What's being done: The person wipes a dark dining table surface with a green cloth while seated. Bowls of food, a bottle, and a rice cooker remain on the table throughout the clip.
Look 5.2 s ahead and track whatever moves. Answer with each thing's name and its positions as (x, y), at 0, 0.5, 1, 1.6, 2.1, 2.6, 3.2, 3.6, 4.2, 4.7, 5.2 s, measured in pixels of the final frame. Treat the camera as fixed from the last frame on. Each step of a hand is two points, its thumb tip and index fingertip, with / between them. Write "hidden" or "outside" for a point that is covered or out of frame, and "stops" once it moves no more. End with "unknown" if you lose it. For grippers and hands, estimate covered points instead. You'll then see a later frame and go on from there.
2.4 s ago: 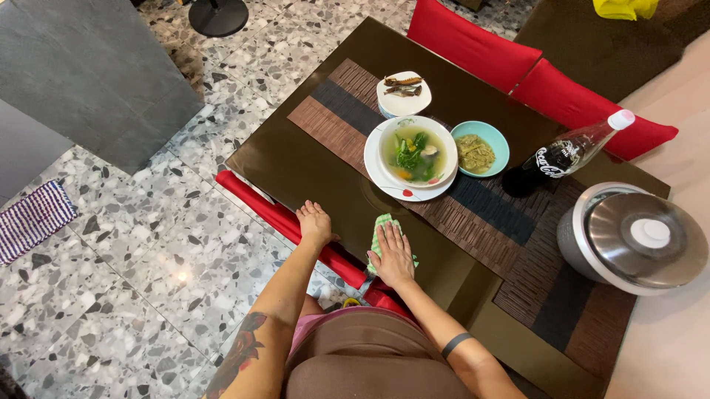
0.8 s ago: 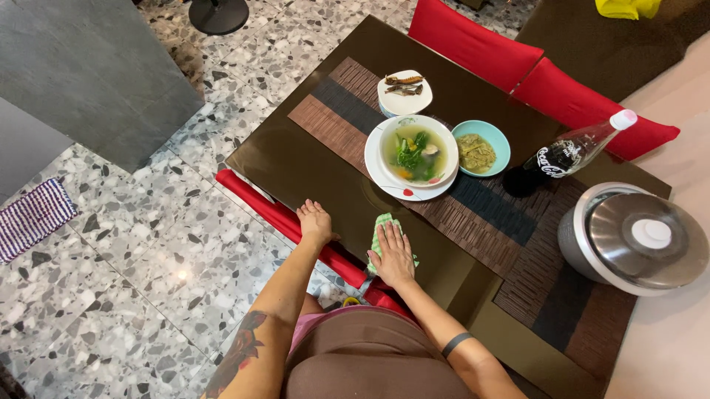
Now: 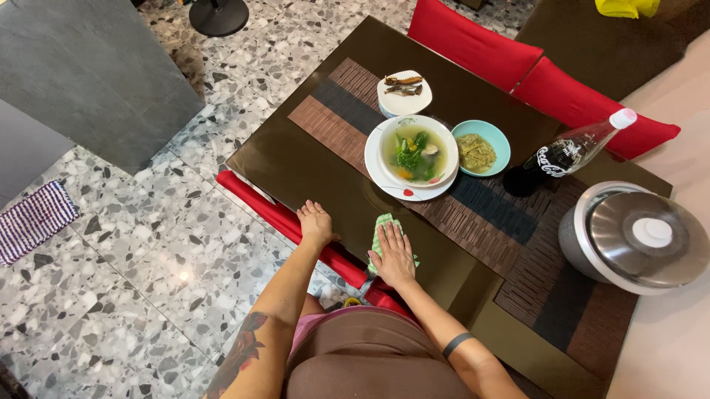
green checkered cloth: (389, 241) (389, 240) (389, 241) (389, 241) (388, 241) (389, 240) hidden hidden (386, 237) (358, 205) (289, 146)
left hand: (339, 241)/(315, 204) (338, 241)/(315, 204) (340, 242)/(315, 204) (338, 241)/(315, 204) (338, 242)/(315, 204) (339, 241)/(315, 203) (339, 242)/(315, 204) (338, 241)/(315, 204) (339, 241)/(314, 202) (330, 221)/(315, 215) (263, 150)/(260, 144)

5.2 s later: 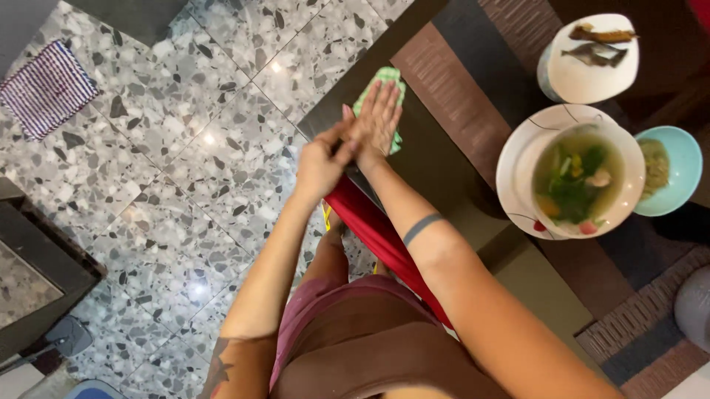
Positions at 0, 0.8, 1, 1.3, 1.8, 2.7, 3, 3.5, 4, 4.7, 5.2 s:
green checkered cloth: (380, 106) (485, 239) (496, 251) (445, 208) (445, 10) (462, 226) (523, 271) (372, 113) (397, 133) (496, 238) (506, 242)
brown placemat with black stripe: (488, 61) (488, 61) (488, 61) (492, 64) (522, 20) (487, 60) stops
left hand: (358, 140)/(350, 121) (372, 121)/(368, 114) (379, 94)/(370, 85) (416, 55)/(390, 38) (479, 67)/(470, 64) (396, 114)/(384, 70) (402, 131)/(387, 93) (287, 65)/(257, 48) (381, 110)/(354, 74) (457, 216)/(456, 202) (567, 280)/(555, 270)
right hand: (342, 106)/(379, 81) (467, 242)/(493, 220) (473, 244)/(506, 230) (415, 209)/(447, 188) outside (449, 236)/(464, 214) (505, 268)/(539, 259) (341, 119)/(369, 91) (365, 152)/(388, 118) (464, 230)/(501, 225) (509, 264)/(502, 242)

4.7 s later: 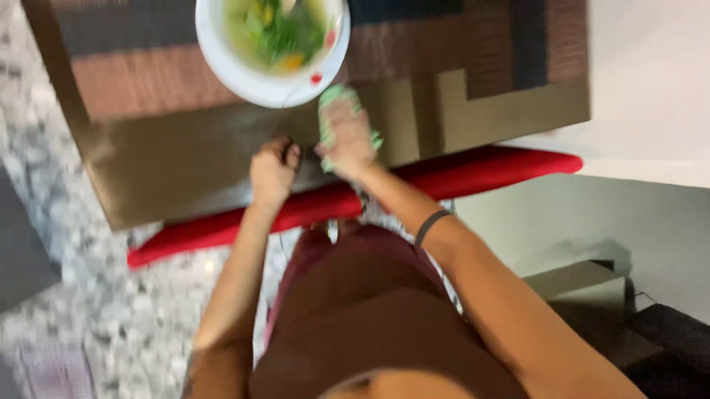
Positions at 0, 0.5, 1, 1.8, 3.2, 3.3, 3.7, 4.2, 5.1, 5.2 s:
green checkered cloth: (344, 125) (348, 121) (499, 97) (526, 101) (292, 142) (240, 156) (105, 195) (296, 159) (317, 131) (317, 131)
brown placemat with black stripe: (527, 39) (527, 39) (519, 25) (504, 24) (520, 10) stops
left hand: (296, 151)/(287, 142) (419, 85)/(413, 86) (502, 29)/(499, 35) (482, 48)/(471, 53) (149, 177)/(151, 168) (122, 195)/(123, 184) (72, 285)/(72, 274) (166, 175)/(165, 166) (280, 141)/(277, 139) (272, 146)/(270, 144)
right hand: (321, 148)/(333, 114) (365, 132)/(350, 123) (486, 125)/(490, 91) (506, 103)/(521, 78) (291, 172)/(275, 140) (239, 185)/(218, 155) (111, 229)/(78, 204) (310, 184)/(283, 173) (365, 110)/(348, 92) (345, 127)/(326, 116)

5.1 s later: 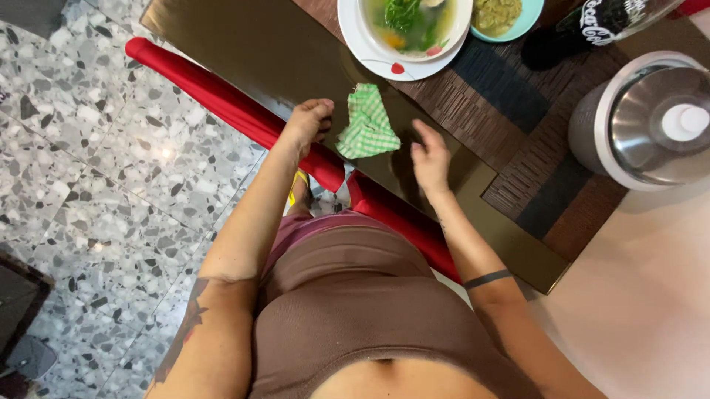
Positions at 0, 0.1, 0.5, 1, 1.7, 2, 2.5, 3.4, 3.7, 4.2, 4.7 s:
green checkered cloth: (367, 125) (367, 125) (331, 97) (349, 105) (399, 157) (357, 124) (354, 120) stops
left hand: (334, 107)/(333, 105) (324, 105)/(324, 103) (275, 94)/(277, 91) (277, 93)/(266, 80) (301, 113)/(281, 84) (288, 114)/(286, 90) stops
right hand: (412, 145)/(414, 122) (389, 142)/(385, 120) (304, 105)/(321, 68) (330, 113)/(348, 79) (370, 163)/(402, 130) (326, 137)/(351, 98) (323, 133)/(348, 94) stops

